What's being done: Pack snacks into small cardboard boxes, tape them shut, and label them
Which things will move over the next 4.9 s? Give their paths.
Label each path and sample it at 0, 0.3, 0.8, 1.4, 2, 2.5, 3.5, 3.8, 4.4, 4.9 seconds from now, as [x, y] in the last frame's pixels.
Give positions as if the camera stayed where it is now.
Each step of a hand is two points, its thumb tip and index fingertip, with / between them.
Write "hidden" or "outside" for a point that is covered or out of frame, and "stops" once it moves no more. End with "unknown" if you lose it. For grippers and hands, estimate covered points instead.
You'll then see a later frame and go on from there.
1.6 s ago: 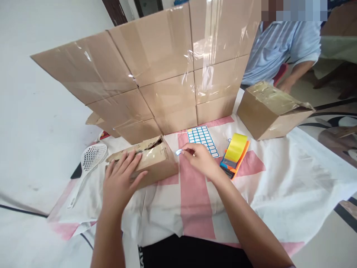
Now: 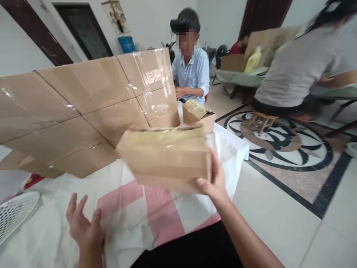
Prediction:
small taped cardboard box: [166, 160] [233, 136] [207, 125] [203, 119] stops
small taped cardboard box: [28, 164] [28, 164] [28, 164] [28, 164] [28, 164] [28, 164] outside [4, 267] [99, 200] [106, 198]
small white and blue label sticker: hidden [254, 151] [220, 138] [215, 128] [213, 126] stops
right hand: [195, 178]/[205, 146] [233, 154]/[261, 144] [207, 142]/[226, 132] [203, 133]/[223, 121] [201, 131]/[221, 119] [200, 168]/[205, 171] unknown

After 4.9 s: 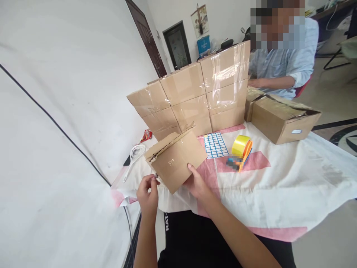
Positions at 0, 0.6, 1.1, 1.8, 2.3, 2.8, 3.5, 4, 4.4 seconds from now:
red snack packet: [147, 136] [147, 136] [147, 136] [147, 136] [139, 131] [156, 136] [186, 148] [184, 151] [175, 154]
left hand: [154, 178]/[156, 178] [158, 181]/[158, 176] [166, 174]/[165, 171] [156, 137]/[154, 136] [132, 129]/[132, 130] [142, 134]/[132, 129] [182, 151]/[183, 143] [182, 150]/[183, 150] [154, 167]/[154, 159]
right hand: [188, 164]/[184, 160] [188, 164]/[184, 162] [174, 178]/[173, 181] unknown

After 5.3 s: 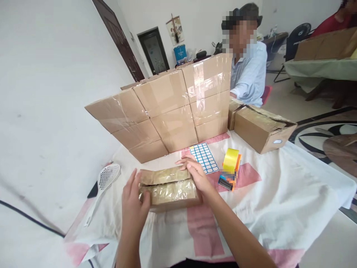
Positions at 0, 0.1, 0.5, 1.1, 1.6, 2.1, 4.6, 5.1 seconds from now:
orange and blue tape dispenser with yellow tape: [229, 168] [229, 168] [229, 168] [226, 167] [216, 179] [217, 181] [233, 168] [234, 169]
left hand: [149, 188]/[144, 170] [156, 188]/[156, 173] [176, 200]/[167, 179] [176, 187]/[166, 174] [215, 200]/[210, 187] [214, 199]/[216, 199] [174, 205]/[163, 199] [171, 204]/[163, 202]
right hand: [187, 161]/[179, 169] [186, 162]/[179, 171] [248, 151]/[253, 151] [226, 154]/[225, 160] [226, 160]/[214, 165] [226, 162]/[214, 170] [232, 155]/[237, 157] [187, 187]/[183, 175]

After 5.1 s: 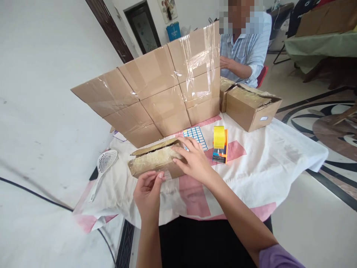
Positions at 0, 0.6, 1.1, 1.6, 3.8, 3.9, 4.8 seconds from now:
small taped cardboard box: [158, 161] [163, 162] [161, 161] [163, 162] hidden [307, 139] [300, 138]
left hand: [160, 174]/[154, 173] [154, 150]/[148, 150] [154, 152]/[151, 153] [157, 153]/[154, 155] [161, 185]/[160, 178] stops
right hand: [175, 159]/[171, 150] [173, 159]/[169, 143] [172, 160]/[169, 148] [172, 160]/[170, 148] unknown

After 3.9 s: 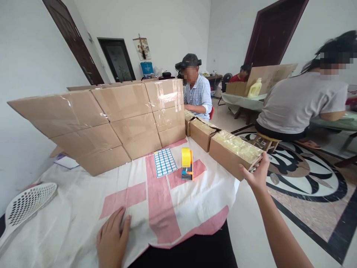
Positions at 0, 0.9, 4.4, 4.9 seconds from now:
purple soft pack: hidden hidden [115, 177] [98, 174]
left hand: [126, 219]/[124, 210] [125, 221]/[125, 212] [87, 183]/[107, 190] unknown
right hand: [239, 165]/[263, 152] [227, 207]/[228, 212] [148, 226]/[150, 177] [151, 214]/[158, 174]

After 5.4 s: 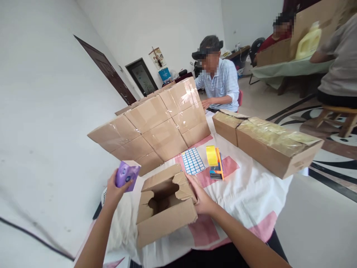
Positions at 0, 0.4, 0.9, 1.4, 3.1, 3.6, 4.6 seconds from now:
purple soft pack: [128, 175] [156, 202] [167, 193] [171, 197] [169, 200] [167, 203] [169, 199]
left hand: [133, 178]/[120, 169] [152, 209]/[151, 183] [163, 201]/[166, 185] [155, 199]/[163, 198] [148, 202]/[148, 187] [140, 196]/[145, 186] [139, 202]/[150, 196]
right hand: [183, 208]/[185, 175] [183, 209]/[185, 176] [182, 207]/[186, 174] [203, 203]/[205, 175] [168, 197]/[163, 201] [168, 207]/[165, 206] [176, 178]/[180, 184]

